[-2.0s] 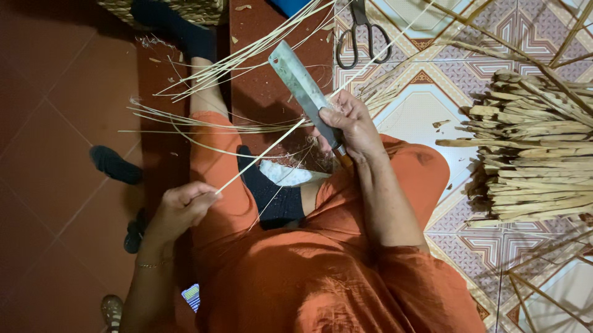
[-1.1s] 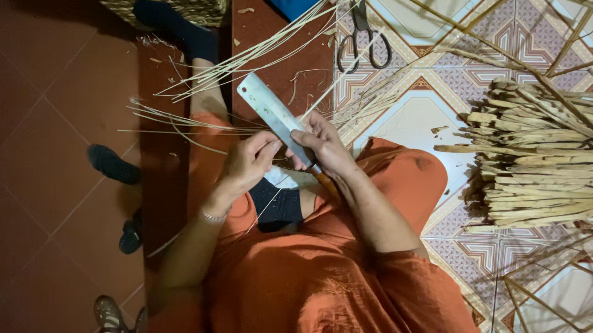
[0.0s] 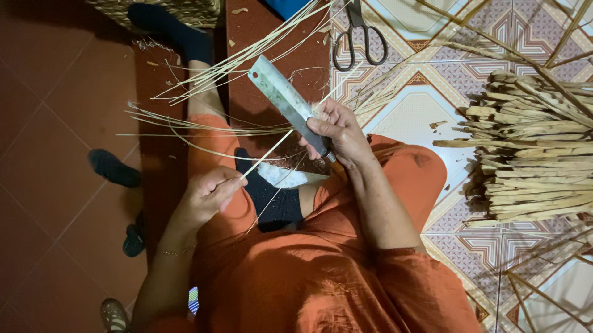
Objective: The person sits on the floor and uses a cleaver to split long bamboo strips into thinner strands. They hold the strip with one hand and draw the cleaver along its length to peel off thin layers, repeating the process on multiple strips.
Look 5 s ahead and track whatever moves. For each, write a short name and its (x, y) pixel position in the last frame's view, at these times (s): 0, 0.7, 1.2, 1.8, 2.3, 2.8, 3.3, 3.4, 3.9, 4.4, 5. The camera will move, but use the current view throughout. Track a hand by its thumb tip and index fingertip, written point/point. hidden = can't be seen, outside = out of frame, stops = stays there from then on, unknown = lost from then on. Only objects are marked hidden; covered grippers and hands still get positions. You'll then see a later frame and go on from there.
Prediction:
steel cleaver with wooden handle: (298, 114) (286, 124) (311, 100) (309, 105) (322, 104) (329, 107) (291, 122) (275, 142) (260, 155) (276, 131) (307, 106)
thin pale bamboo strip: (255, 166) (240, 171) (229, 178) (209, 179) (234, 147) (103, 169) (270, 86) (274, 90) (308, 94) (309, 101) (303, 120)
left hand: (238, 183)/(242, 185) (257, 163)/(260, 165) (246, 171)/(250, 171) (242, 157)/(244, 161) (244, 158)/(253, 148) (167, 151)/(171, 144) (253, 153)/(261, 142) (256, 152)/(262, 150) (253, 163)/(257, 158) (252, 170)/(256, 168) (211, 192)/(213, 195)
right hand: (310, 120)/(312, 116) (298, 127)/(300, 122) (322, 109)/(322, 104) (315, 109)/(311, 95) (327, 104)/(324, 89) (333, 91)/(330, 79) (302, 126)/(293, 100) (285, 142)/(271, 115) (269, 155)/(261, 144) (288, 134)/(291, 133) (318, 114)/(319, 111)

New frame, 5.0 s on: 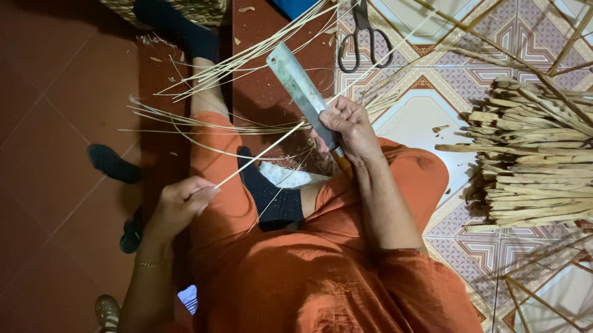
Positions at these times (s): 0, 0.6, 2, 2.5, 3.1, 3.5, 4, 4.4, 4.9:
steel cleaver with wooden handle: (310, 106) (279, 134) (303, 115) (319, 101) (365, 92) (380, 99) (436, 99) (439, 95) (436, 92)
thin pale bamboo strip: (306, 120) (272, 150) (247, 173) (235, 180) (231, 149) (261, 133) (190, 101) (251, 55) hidden
left hand: (212, 191)/(214, 193) (264, 164)/(266, 162) (254, 176)/(258, 173) (246, 177)/(249, 170) (247, 136)/(252, 130) (255, 142)/(257, 133) (194, 102)/(196, 98) (249, 50)/(250, 52) (358, 129)/(363, 123)
right hand: (321, 115)/(322, 113) (290, 137)/(290, 135) (314, 120)/(313, 119) (331, 111)/(332, 111) (367, 88)/(359, 74) (383, 85)/(379, 72) (451, 86)/(447, 75) (454, 86)/(450, 70) (448, 79)/(444, 66)

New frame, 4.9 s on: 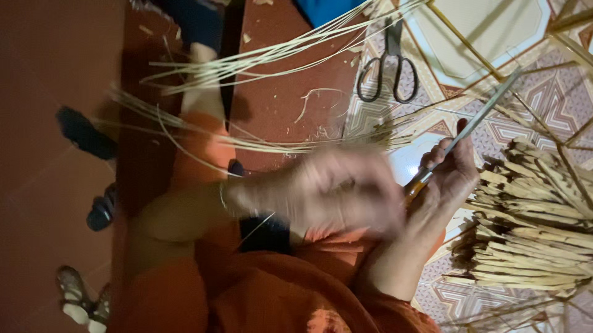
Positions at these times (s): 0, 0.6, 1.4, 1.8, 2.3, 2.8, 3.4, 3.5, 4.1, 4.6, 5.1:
steel cleaver with wooden handle: (449, 148) (426, 133) (439, 127) (442, 131) (426, 157) (282, 160) (350, 141) (326, 149) (305, 155) (265, 177) (284, 157)
long curved bamboo strip: (222, 171) (222, 171) (222, 171) (238, 168) (263, 195) (284, 153) (276, 179) (270, 177) (271, 181) (275, 182) (254, 189)
left hand: (368, 220)/(374, 213) outside (270, 145)/(264, 143) (243, 165)/(245, 167) (227, 181)/(233, 176) (257, 147)/(261, 149) (220, 182)/(226, 178) (234, 178)/(237, 178) (224, 180)/(226, 177) (233, 183)/(235, 180) (203, 189)/(203, 186)
right hand: (465, 141)/(464, 123) (437, 125)/(438, 111) (459, 114)/(457, 101) (466, 115)/(463, 105) (459, 130)/(456, 95) (295, 169)/(288, 140) (355, 143)/(355, 116) (329, 152)/(327, 126) (316, 165)/(308, 144) (275, 181)/(271, 172) (294, 165)/(293, 157)

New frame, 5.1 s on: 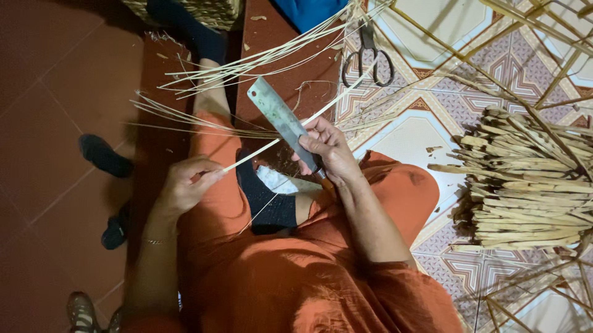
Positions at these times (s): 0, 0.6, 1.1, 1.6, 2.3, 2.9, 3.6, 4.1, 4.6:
steel cleaver with wooden handle: (292, 132) (332, 109) (328, 117) (342, 122) (329, 156) (344, 184) (347, 217) (344, 224) (341, 223)
long curved bamboo strip: (273, 143) (246, 149) (176, 119) (68, 22) (130, 220) (136, 192) (171, 175) (179, 172) (178, 171)
left hand: (221, 173)/(220, 172) (158, 193)/(160, 191) (89, 191)/(102, 199) (68, 199)/(78, 197) (240, 133)/(242, 131) (291, 183)/(296, 177) (312, 213)/(314, 205) (312, 216)/(309, 207) (310, 214)/(312, 209)
right hand: (302, 138)/(300, 132) (339, 117)/(343, 109) (335, 125)/(326, 107) (350, 103)/(343, 107) (343, 128)/(311, 128) (367, 185)/(315, 183) (370, 225)/(324, 211) (367, 231)/(326, 218) (363, 232)/(322, 214)

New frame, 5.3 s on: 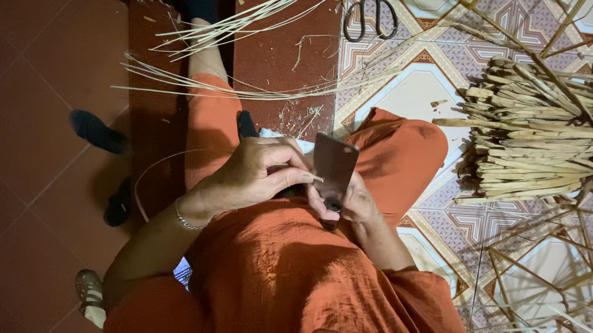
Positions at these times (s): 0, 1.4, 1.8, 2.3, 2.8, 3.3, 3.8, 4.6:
steel cleaver with wooden handle: (333, 182) (327, 163) (316, 164) (306, 154) (313, 256) (335, 241) (357, 227) (374, 114)
long curved bamboo strip: (181, 153) (198, 166) (278, 161) (279, 158) (237, 215) (240, 223) (303, 281) (273, 186)
left hand: (309, 177)/(305, 170) (289, 159)/(286, 160) (294, 161)/(288, 162) (283, 156)/(282, 155) (265, 247)/(270, 246) (281, 314)/(288, 305) (297, 280)/(270, 275) (271, 186)/(266, 188)
right hand: (350, 190)/(307, 175) (349, 163)/(296, 156) (337, 166)/(292, 164) (319, 170)/(291, 164) (356, 283)/(331, 251) (395, 327)/(364, 308) (373, 268)/(349, 251) (366, 127)/(361, 116)

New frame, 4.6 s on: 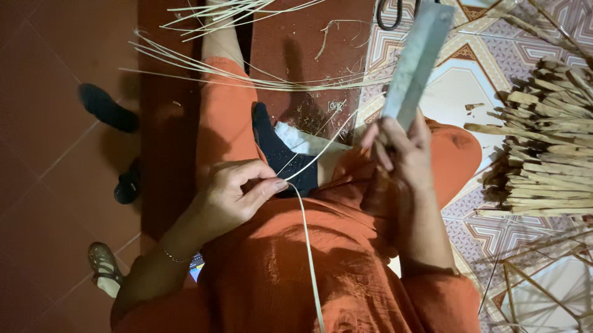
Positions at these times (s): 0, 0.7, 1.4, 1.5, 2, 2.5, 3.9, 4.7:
steel cleaver with wooden handle: (400, 106) (317, 164) (337, 107) (342, 100) (357, 84) (307, 112) (329, 101) (310, 96)
long curved bamboo strip: (284, 182) (308, 180) (277, 137) (277, 134) (272, 111) (297, 118) (294, 94) (334, 92)
left hand: (281, 182)/(276, 184) (303, 178)/(282, 175) (271, 139)/(260, 141) (270, 134)/(256, 137) (267, 110)/(247, 120) (287, 110)/(272, 119) (281, 99)/(274, 104) (292, 95)/(285, 81)
right hand: (390, 121)/(385, 107) (318, 187)/(304, 169) (330, 123)/(327, 127) (334, 113)/(332, 122) (350, 89)/(343, 87) (300, 119)/(294, 115) (321, 96)/(316, 104) (304, 106)/(298, 96)

